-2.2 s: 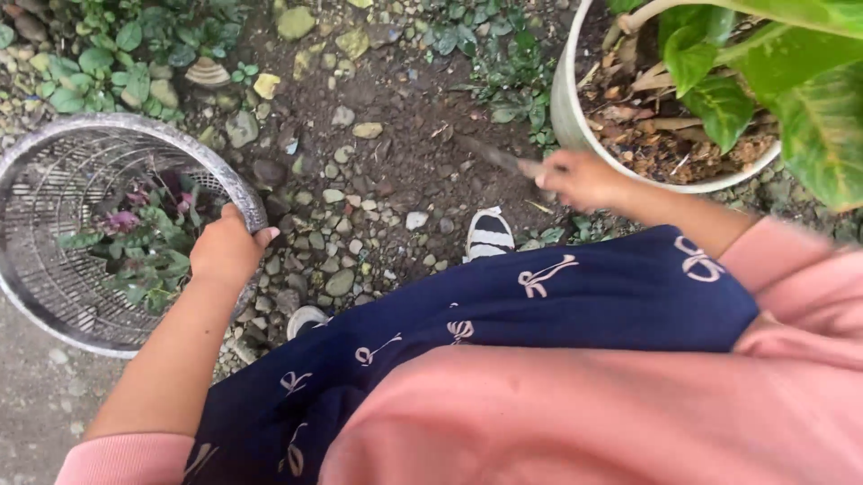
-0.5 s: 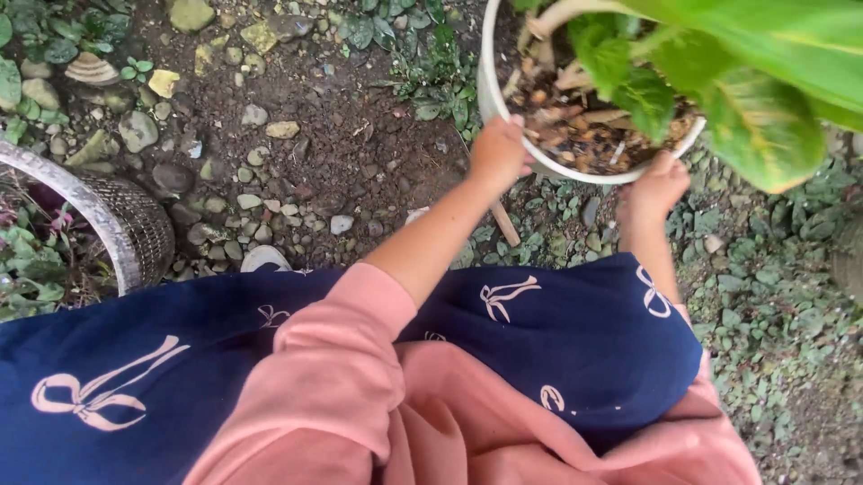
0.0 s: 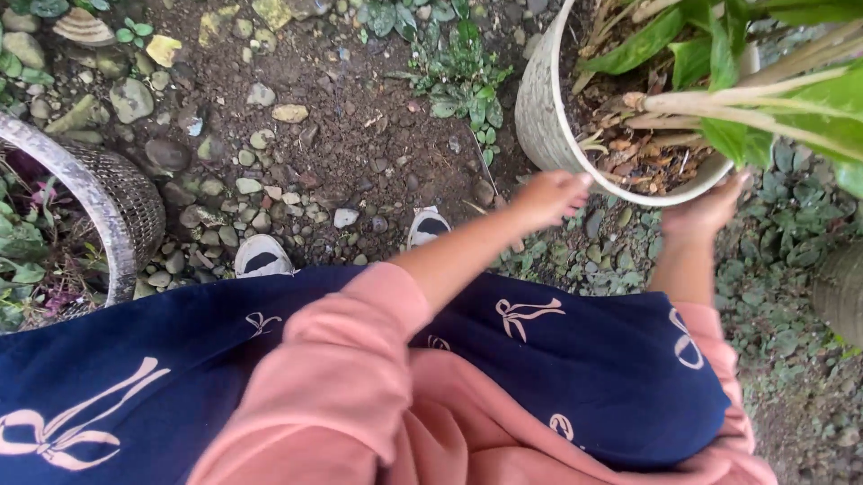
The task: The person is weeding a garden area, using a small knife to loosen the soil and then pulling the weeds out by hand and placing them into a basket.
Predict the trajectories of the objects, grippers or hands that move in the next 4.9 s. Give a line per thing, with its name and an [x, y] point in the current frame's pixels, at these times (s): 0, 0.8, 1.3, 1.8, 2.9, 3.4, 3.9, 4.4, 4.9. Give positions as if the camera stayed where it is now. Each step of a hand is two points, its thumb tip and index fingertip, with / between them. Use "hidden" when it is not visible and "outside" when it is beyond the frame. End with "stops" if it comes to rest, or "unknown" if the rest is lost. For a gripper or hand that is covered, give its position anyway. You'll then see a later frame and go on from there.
gray plastic basket: [57, 226] [57, 226] [57, 226] [57, 226] [170, 45] [181, 14] [181, 29] [179, 33] [172, 35]
small weed sprig: hidden [485, 132] [485, 132] [480, 119] [307, 9] hidden hidden hidden hidden
left hand: [574, 177]/[575, 189] [363, 133]/[372, 132] unknown
right hand: [715, 172]/[701, 166] [489, 153]/[490, 137] [491, 144]/[490, 145] [474, 128]/[476, 115] [327, 16]/[318, 8] [463, 82]/[476, 54] [468, 82]/[472, 63] [423, 89]/[404, 62] [436, 80]/[434, 75]

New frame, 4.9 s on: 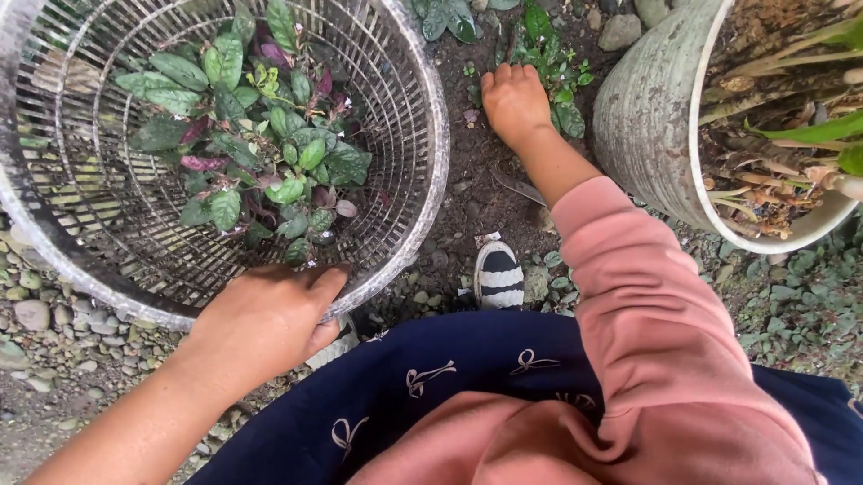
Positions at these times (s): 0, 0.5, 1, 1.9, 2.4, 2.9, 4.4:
gray plastic basket: [222, 145] [208, 155] [209, 170] [209, 155] [224, 152] [213, 151] [235, 141]
small green and purple weed: [502, 70] [519, 69] [517, 92] hidden hidden hidden hidden
leafy green weed clump: [553, 70] [553, 70] [553, 70] [553, 70] [553, 70] [551, 61] [209, 202]
right hand: [500, 96]/[495, 87] [493, 110]/[499, 95] [542, 113]/[543, 114] [479, 153]/[474, 134] [455, 95]/[447, 78] [535, 95]/[534, 66] [438, 115]/[428, 77]

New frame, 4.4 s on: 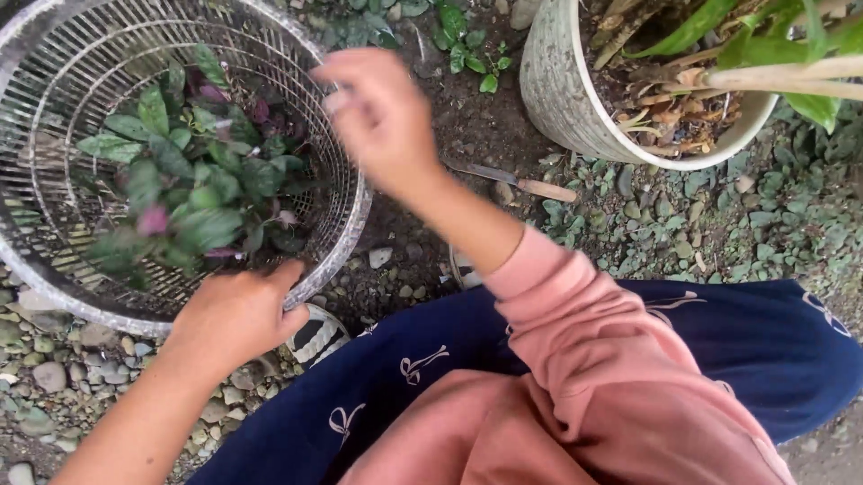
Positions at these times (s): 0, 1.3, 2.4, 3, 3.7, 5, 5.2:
gray plastic basket: [178, 162] [177, 164] [174, 172] [171, 160] [171, 169] [92, 212] [89, 214]
broad-leaved green weed sprig: [461, 38] [461, 38] [471, 54] [98, 290] stops
left hand: [297, 308]/[294, 269] [303, 313]/[300, 269] [305, 306]/[303, 264] [302, 312]/[300, 266] [305, 315]/[306, 263] [217, 365]/[207, 328] [223, 364]/[212, 327]
right hand: [344, 105]/[326, 75] [324, 113]/[296, 115] [463, 55]/[465, 61] [424, 39]/[406, 21] [459, 18]/[452, 11] [365, 16]/[347, 2] [361, 19]/[353, 4]

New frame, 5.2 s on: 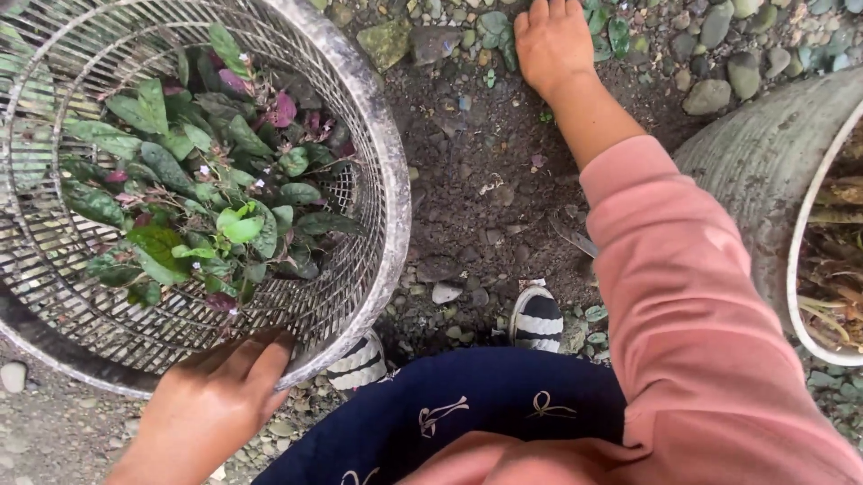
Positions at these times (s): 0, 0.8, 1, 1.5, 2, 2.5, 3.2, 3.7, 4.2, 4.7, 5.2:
gray plastic basket: [191, 182] [196, 194] [202, 196] [189, 202] [202, 204] [213, 200] [212, 202] [218, 206] [217, 199] [214, 206] [217, 206]
dark green weed clump: [519, 30] [545, 11] [559, 17] [604, 59] [318, 173] [247, 287] stops
left hand: [275, 385]/[280, 348] [279, 401]/[287, 358] [275, 394]/[288, 356] [295, 384]/[289, 363] [311, 379]/[310, 358] [303, 388]/[304, 359] [304, 392]/[309, 358] [305, 391]/[311, 354] [305, 386]/[309, 358] [303, 388]/[308, 359] [299, 377]/[306, 363]
right hand: [530, 41]/[527, 19] [516, 51]/[537, 39] [534, 59]/[549, 63] [602, 97]/[615, 98] [395, 239]/[401, 193] [554, 122]/[549, 106] [500, 83]/[496, 72] [539, 16]/[541, 34] [386, 198]/[391, 191] [567, 32]/outside [578, 8]/outside

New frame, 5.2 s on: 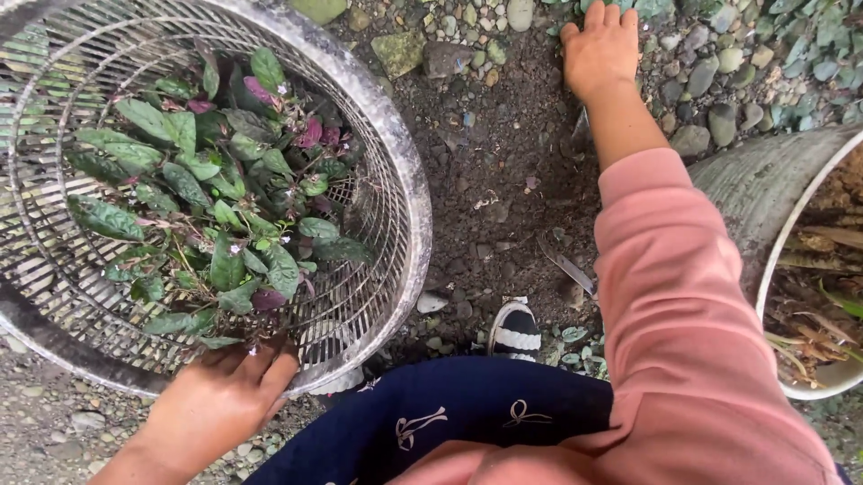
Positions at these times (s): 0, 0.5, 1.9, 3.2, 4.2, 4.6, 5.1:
gray plastic basket: [205, 191] [205, 191] [213, 193] [206, 191] [188, 183] [179, 183] [199, 206]
large green and purple weed clump with roots: [607, 8] [607, 8] [607, 8] [594, 5] [565, 73] [561, 79] [545, 155]
right hand: [574, 45]/[574, 37] [560, 54]/[579, 55] [600, 59]/[608, 24] [587, 53]/[591, 71] [572, 134]/[575, 140] [577, 154]/[581, 153] [620, 268]/[616, 280]

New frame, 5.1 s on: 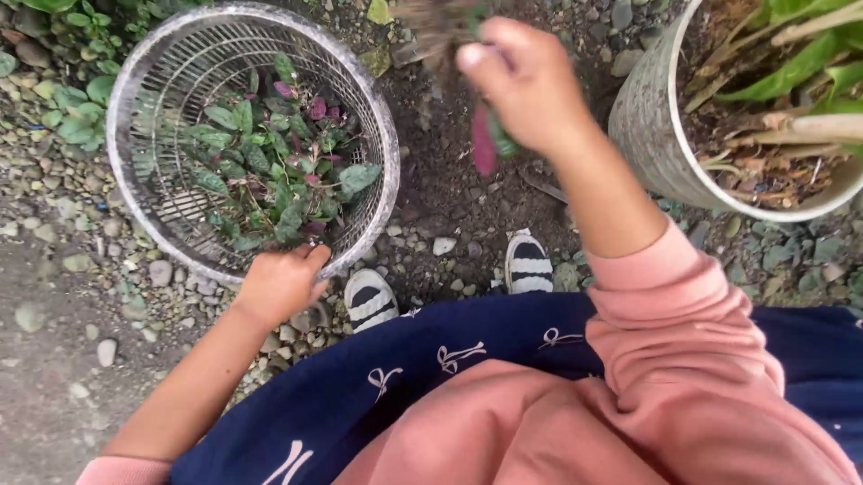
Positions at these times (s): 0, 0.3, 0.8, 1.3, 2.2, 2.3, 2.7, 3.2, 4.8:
gray plastic basket: [254, 145] [247, 141] [240, 135] [317, 172] stops
white pot with large leafy plant: [742, 105] [742, 105] [742, 105] [742, 105] [687, 143] [697, 121] [692, 132] stops
large green and purple weed clump with roots: [461, 61] [261, 137] stops
left hand: [323, 284]/[314, 262] [319, 280]/[312, 258] [309, 268]/[305, 241] [599, 175]/[575, 172] [607, 48]/[594, 51] [598, 38]/[584, 31] [597, 29]/[583, 42] [403, 231]/[372, 213] unknown
right hand: [464, 54]/[477, 73] [344, 187]/[323, 132] [704, 214]/[685, 212] outside [786, 202]/[790, 193] [778, 198]/[783, 189] [737, 225]/[740, 209] [649, 212]/[643, 204] [855, 277]/[861, 281]

